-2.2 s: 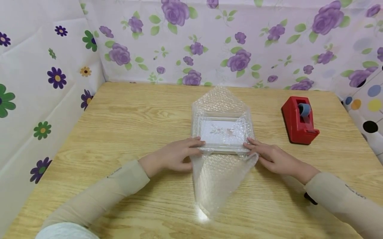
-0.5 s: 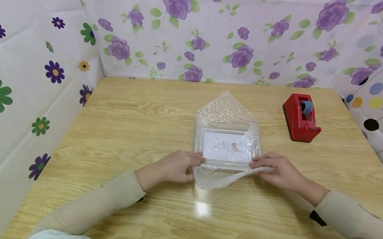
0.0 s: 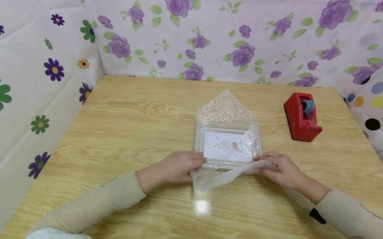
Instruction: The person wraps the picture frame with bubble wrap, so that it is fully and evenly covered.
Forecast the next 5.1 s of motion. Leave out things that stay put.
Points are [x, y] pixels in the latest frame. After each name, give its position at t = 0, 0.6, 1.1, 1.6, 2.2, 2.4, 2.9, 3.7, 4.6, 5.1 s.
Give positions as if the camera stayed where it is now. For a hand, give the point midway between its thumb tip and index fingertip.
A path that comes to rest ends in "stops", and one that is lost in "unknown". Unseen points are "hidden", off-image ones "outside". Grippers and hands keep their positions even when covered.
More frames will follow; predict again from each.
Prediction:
left hand: [195, 172] [199, 165] [198, 169] [201, 155] [198, 149] [198, 147] [198, 146] [203, 152] [219, 157] [221, 157]
right hand: [252, 165] [252, 167] [252, 167] [252, 165] [252, 160] [252, 160] [253, 159] [251, 158] [246, 156] [245, 152]

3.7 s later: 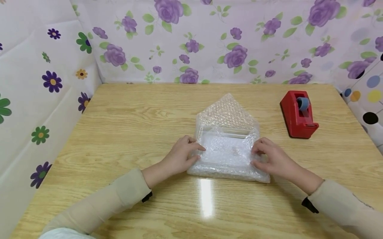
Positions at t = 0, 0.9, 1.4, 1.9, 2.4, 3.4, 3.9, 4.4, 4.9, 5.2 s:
left hand: [200, 154] [216, 158] [218, 158] [224, 169] unknown
right hand: [248, 158] [243, 156] [242, 152] [241, 151] [245, 120] [230, 104] [233, 103] [235, 114] [235, 130] [234, 136]

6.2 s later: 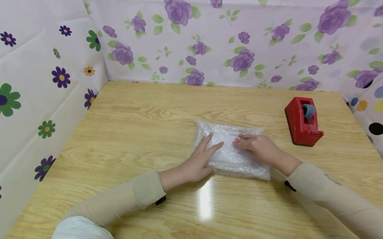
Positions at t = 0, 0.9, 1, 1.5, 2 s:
left hand: [217, 156] [219, 156] [219, 156] [218, 156] [217, 145]
right hand: [235, 145] [231, 150] [230, 156] stops

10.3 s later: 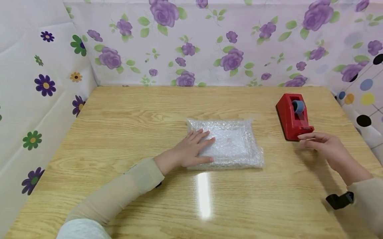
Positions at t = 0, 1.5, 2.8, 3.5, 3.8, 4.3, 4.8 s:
piece of clear tape: [299, 141] [264, 146] [225, 153] [225, 150] stops
right hand: [291, 138] [261, 144] [222, 149] stops

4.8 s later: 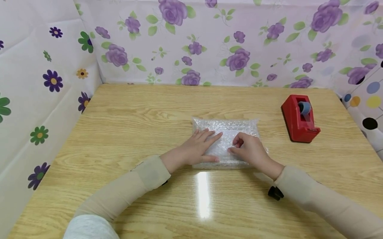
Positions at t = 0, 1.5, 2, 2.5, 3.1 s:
sheet of clear bubble wrap: [227, 144] [223, 134] [222, 131] [222, 131] hidden
white picture frame: [226, 144] [223, 134] [221, 131] [222, 131] hidden
left hand: [218, 145] [212, 135] unknown
right hand: [229, 147] [221, 139] [218, 140] [218, 140] unknown

